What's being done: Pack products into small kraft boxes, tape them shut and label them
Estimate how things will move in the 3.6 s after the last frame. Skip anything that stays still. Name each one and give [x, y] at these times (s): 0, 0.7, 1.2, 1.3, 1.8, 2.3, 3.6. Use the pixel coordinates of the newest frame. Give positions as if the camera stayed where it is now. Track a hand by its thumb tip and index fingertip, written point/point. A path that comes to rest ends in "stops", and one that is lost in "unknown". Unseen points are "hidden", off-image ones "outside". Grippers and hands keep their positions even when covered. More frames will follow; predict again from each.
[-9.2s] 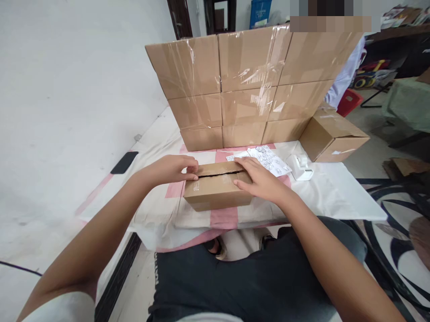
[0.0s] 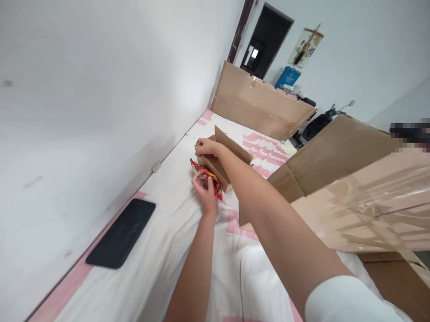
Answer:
small kraft box: [223, 158] [308, 296] outside outside outside outside outside
red instant noodle packet: [208, 180] [193, 305] hidden hidden outside hidden hidden
left hand: [212, 177]/[201, 173] [198, 301]/[164, 254] unknown
right hand: [200, 155]/[198, 150] outside/[187, 294] unknown

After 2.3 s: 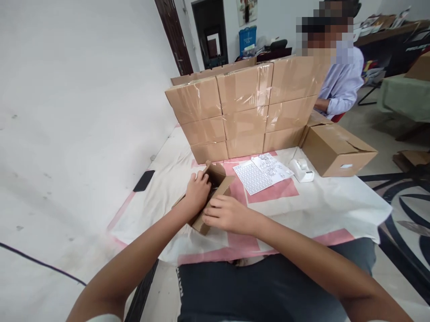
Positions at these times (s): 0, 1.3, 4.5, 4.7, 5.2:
small kraft box: [210, 199] [222, 206] hidden [219, 198] [223, 203]
left hand: [211, 188]/[212, 192] [198, 200]/[192, 180] unknown
right hand: [209, 216]/[207, 217] [243, 194]/[241, 185] [305, 173]/[310, 178] [307, 170]/[307, 173] [293, 169]/[299, 185]

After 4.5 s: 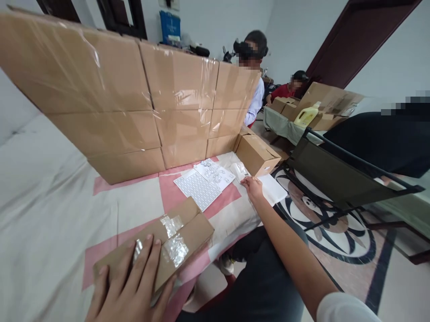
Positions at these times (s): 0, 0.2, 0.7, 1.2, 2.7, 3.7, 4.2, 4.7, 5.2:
small kraft box: hidden [165, 248] [173, 253] [165, 276] [159, 268] [157, 257] [156, 249] [151, 259] [150, 265]
strip of clear tape: hidden hidden hidden hidden hidden [119, 257] [127, 249] [122, 256] [117, 270]
right hand: [245, 177]/[249, 181] [246, 174]/[246, 177] [244, 180]/[248, 193] [240, 292]/[256, 278] [184, 229]/[168, 219] [184, 226]/[170, 217] [210, 193]/[200, 193] [222, 167]/[219, 168] [224, 160]/[222, 158]

